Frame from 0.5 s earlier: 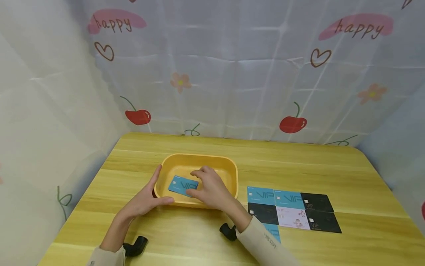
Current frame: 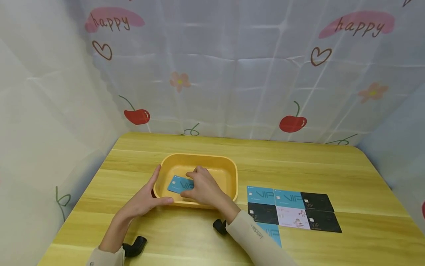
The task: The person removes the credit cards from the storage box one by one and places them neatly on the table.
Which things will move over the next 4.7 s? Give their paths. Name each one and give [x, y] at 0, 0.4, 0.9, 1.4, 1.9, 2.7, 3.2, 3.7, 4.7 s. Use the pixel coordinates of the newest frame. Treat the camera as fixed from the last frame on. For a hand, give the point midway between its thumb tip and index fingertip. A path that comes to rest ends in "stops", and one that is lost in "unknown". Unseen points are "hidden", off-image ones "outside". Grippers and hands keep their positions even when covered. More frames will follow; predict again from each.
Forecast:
teal VIP card: [183, 185] [182, 185] [182, 185] [181, 182] [181, 183] [183, 183] [183, 183] [190, 184] [217, 195]
right hand: [185, 185] [185, 186] [188, 188] [188, 185] [188, 184] [188, 185] [188, 186] [195, 185] [223, 199]

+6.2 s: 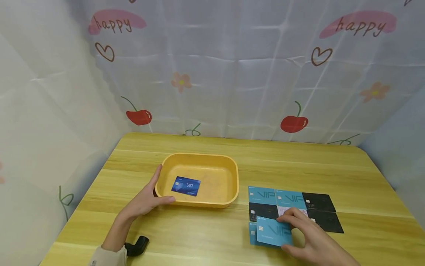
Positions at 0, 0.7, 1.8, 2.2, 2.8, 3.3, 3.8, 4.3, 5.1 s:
teal VIP card: [274, 232] [293, 243] [297, 240] stops
right hand: [277, 235] [295, 245] [302, 242] [304, 242] [309, 242] [310, 241] [309, 241] [296, 227] [259, 204]

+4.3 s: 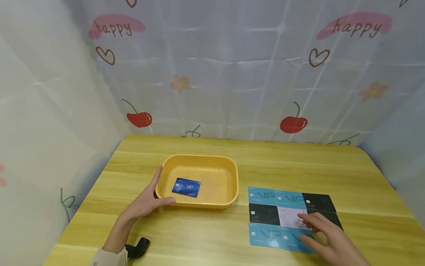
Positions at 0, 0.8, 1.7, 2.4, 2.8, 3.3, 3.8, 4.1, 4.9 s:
right hand: [296, 227] [259, 204] [217, 187] [195, 183] [188, 181] [187, 184] [188, 189] stops

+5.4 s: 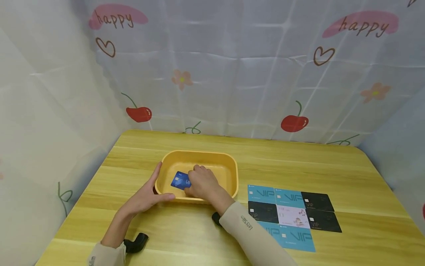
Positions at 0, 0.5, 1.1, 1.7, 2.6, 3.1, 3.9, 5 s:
right hand: [191, 186] [189, 186] [190, 182] [189, 187] [189, 185] [187, 183] [189, 173] [187, 183]

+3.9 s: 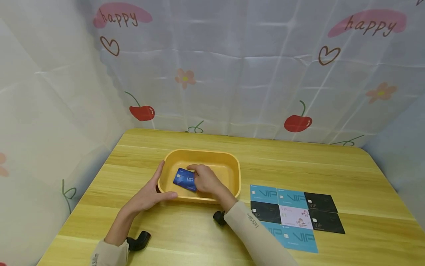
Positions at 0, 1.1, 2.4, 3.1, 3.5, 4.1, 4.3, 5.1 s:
dark blue VIP card: [187, 180] [189, 181] [191, 176] [203, 177] [210, 181] [226, 189] [231, 192] [247, 203]
right hand: [192, 172] [190, 182] [192, 177] [204, 179] [210, 183] [225, 190] [231, 193] [247, 203]

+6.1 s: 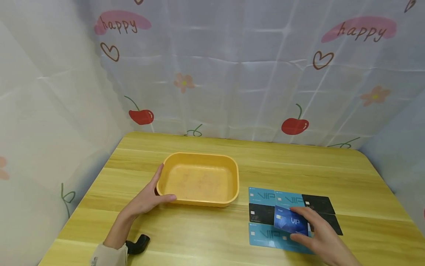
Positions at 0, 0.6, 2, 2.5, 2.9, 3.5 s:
dark blue VIP card: [291, 221] [311, 234] [332, 244] [334, 246] [331, 244] [330, 243]
right hand: [289, 222] [308, 234] [330, 244] [333, 244] [333, 242] [332, 240]

